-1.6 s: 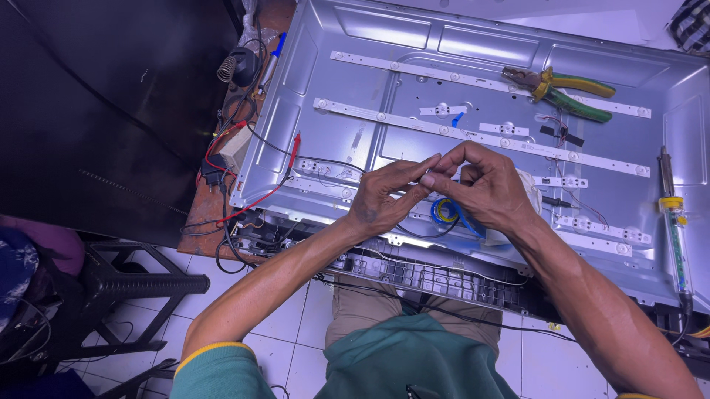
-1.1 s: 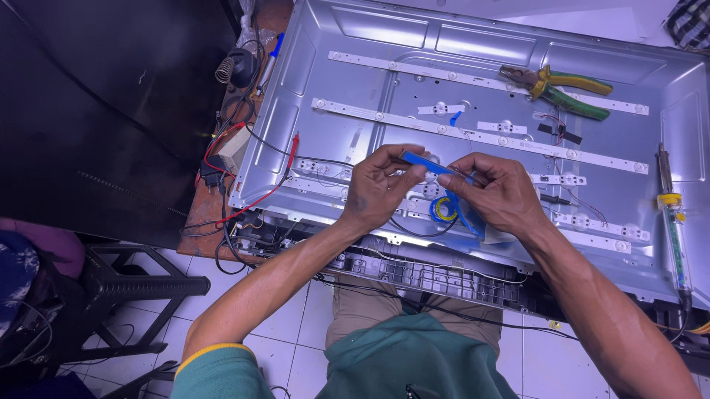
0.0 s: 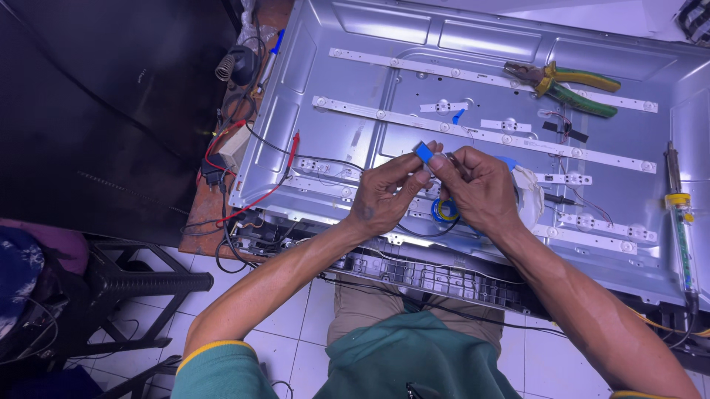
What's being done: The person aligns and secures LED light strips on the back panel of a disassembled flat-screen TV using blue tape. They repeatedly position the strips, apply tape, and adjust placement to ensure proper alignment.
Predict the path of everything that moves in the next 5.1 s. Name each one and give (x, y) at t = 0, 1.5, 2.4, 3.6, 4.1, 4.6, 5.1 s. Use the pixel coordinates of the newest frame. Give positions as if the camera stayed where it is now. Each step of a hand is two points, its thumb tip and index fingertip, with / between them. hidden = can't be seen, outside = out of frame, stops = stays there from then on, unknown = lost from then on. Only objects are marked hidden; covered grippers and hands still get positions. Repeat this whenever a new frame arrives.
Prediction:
left hand: (431, 172)/(437, 147) (414, 161)/(414, 132) (422, 178)/(420, 149) stops
right hand: (433, 160)/(440, 180) (436, 180)/(431, 169) (424, 153)/(417, 139) (425, 149)/(418, 140) (421, 152)/(421, 139) (424, 150)/(420, 144) (426, 151)/(422, 151)

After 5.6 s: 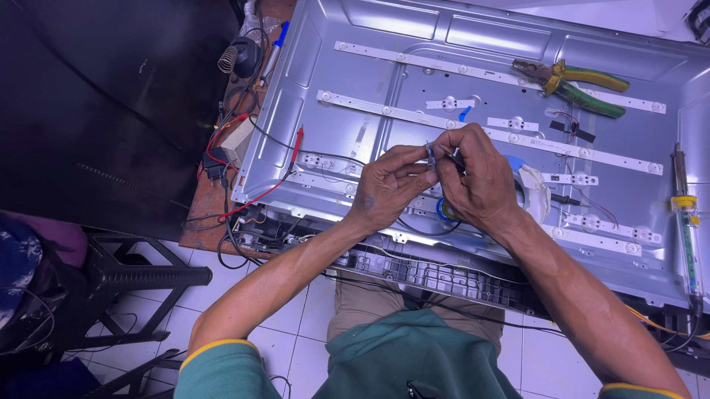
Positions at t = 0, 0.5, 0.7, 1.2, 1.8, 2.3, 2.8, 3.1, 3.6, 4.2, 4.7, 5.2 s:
short white LED strip piece: (430, 157) (434, 167) (437, 169) (433, 159) (432, 158) (432, 158) (430, 161) (429, 162) (397, 141) (389, 149) (389, 129) (395, 100)
thin metal cutter blade: (453, 158) (464, 146) (467, 142) (459, 158) (459, 157) (453, 158) (447, 158) (448, 157) hidden hidden hidden (447, 213)
blue tape backing strip: (429, 155) (438, 175) (441, 173) (433, 157) (432, 155) (432, 156) (429, 158) (429, 160) (447, 153) hidden hidden hidden
left hand: (435, 179)/(430, 150) (436, 182)/(437, 152) (437, 184)/(441, 156) (438, 179)/(436, 148) (439, 178)/(433, 149) (438, 178)/(432, 148) (434, 183)/(429, 152) (430, 184)/(427, 154) (395, 146)/(394, 128) (397, 150)/(385, 146) (395, 125)/(387, 130) (359, 112)/(365, 77)
right hand: (441, 148)/(439, 149) (443, 148)/(440, 140) (451, 138)/(443, 142) (440, 153)/(436, 131) (438, 148)/(432, 132) (442, 152)/(438, 135) (436, 156)/(435, 156) (438, 158)/(434, 161) (477, 151)/(474, 158) (426, 204)/(430, 184) (427, 148)/(412, 135) (413, 110)/(414, 99)

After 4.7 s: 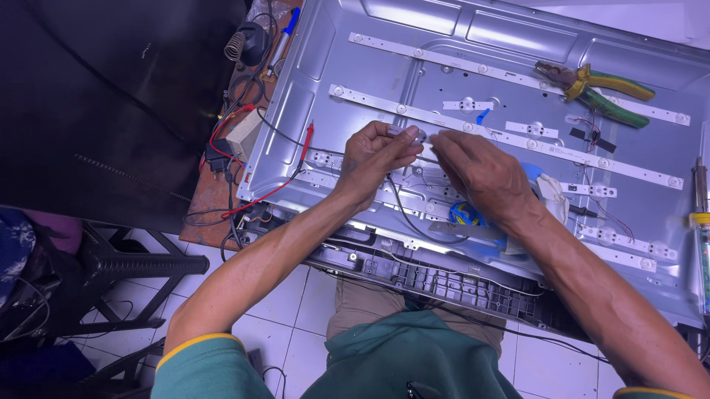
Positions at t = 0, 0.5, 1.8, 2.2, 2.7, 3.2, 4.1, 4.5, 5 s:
short white LED strip piece: (408, 134) (412, 101) (402, 105) stops
left hand: (416, 131)/(405, 134) (375, 112)/(383, 75) (385, 107)/(387, 101) (384, 106)/(388, 97) (382, 110)/(388, 102) (382, 109)/(389, 102) (383, 110)/(388, 102) (385, 112)/(389, 101) (377, 114)/(387, 57)
right hand: (446, 155)/(432, 141) (431, 113)/(432, 101) (419, 110)/(418, 103) (432, 116)/(423, 100) (429, 123)/(420, 111) (419, 118)/(420, 113) (443, 112)/(433, 98) (417, 122)/(422, 109) (425, 115)/(423, 111)

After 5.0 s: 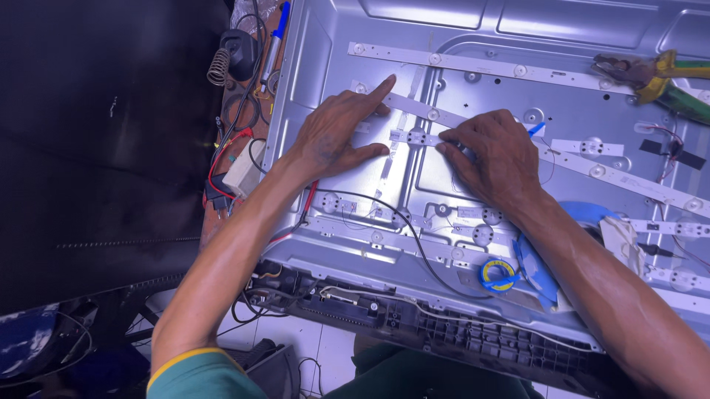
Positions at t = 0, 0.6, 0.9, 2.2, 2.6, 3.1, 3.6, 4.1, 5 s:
short white LED strip piece: (416, 137) (414, 135) (415, 134) (414, 134) (416, 137) (419, 143) (420, 142) (424, 146) (436, 148)
short white LED strip piece: (588, 147) (588, 147) (588, 147) (588, 147) (588, 147) (588, 147) (580, 148) (572, 148) (590, 144)
left hand: (387, 148)/(394, 83) (405, 184)/(409, 153) (404, 186)/(406, 148) (409, 195)/(429, 143) (408, 200)/(430, 143) (422, 207)/(432, 150) (435, 197)/(442, 142) (443, 204)/(443, 154) (454, 215)/(443, 157)
right hand: (447, 144)/(443, 137) (443, 141)/(442, 135) (443, 140)/(442, 134) (445, 145)/(439, 137) (447, 150)/(443, 144) (487, 142)/(464, 120) (605, 178)/(600, 152) (574, 180)/(580, 166) (565, 166)/(562, 142)

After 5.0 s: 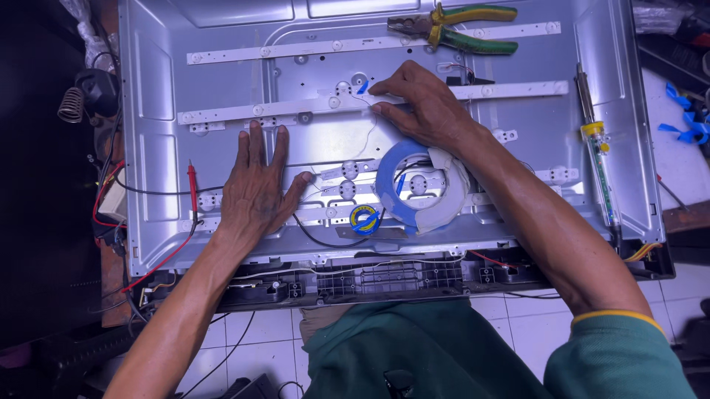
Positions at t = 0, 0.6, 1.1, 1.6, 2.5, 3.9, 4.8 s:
soldering iron with yellow collar: (595, 142) (595, 142) (621, 122) (619, 50) (586, 63) (621, 201) hidden
left hand: (308, 176)/(282, 129) (310, 176)/(282, 132) (312, 174)/(284, 130) (309, 176)/(281, 131) (310, 177)/(281, 130) (307, 180)/(281, 134) (296, 190)/(259, 142)
right hand: (378, 108)/(370, 90) (478, 120)/(490, 100) (613, 156)/(635, 126) (615, 82)/(638, 45) (586, 90)/(611, 53) (624, 231)/(650, 197) (423, 111)/(422, 97)

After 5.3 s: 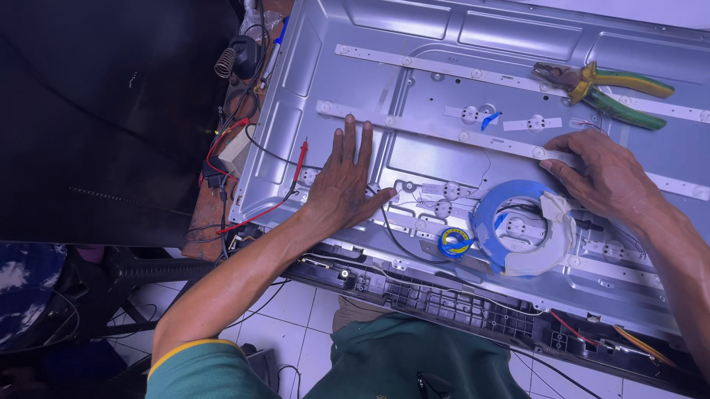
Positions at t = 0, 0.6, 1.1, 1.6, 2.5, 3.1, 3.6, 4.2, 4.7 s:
left hand: (397, 191)/(368, 126) (393, 187)/(354, 121) (392, 182)/(352, 104) (397, 183)/(355, 106) (408, 180)/(362, 106) (406, 177)/(361, 105) (405, 176)/(360, 105) (403, 178)/(351, 97) (420, 227)/(424, 164)
right hand: (548, 164)/(548, 151) (546, 164)/(548, 151) (546, 161)/(544, 149) (551, 165)/(551, 145) (459, 187)/(477, 167) (486, 218)/(494, 195) (531, 183)/(561, 165) (563, 213)/(594, 182) (538, 252)/(550, 213)

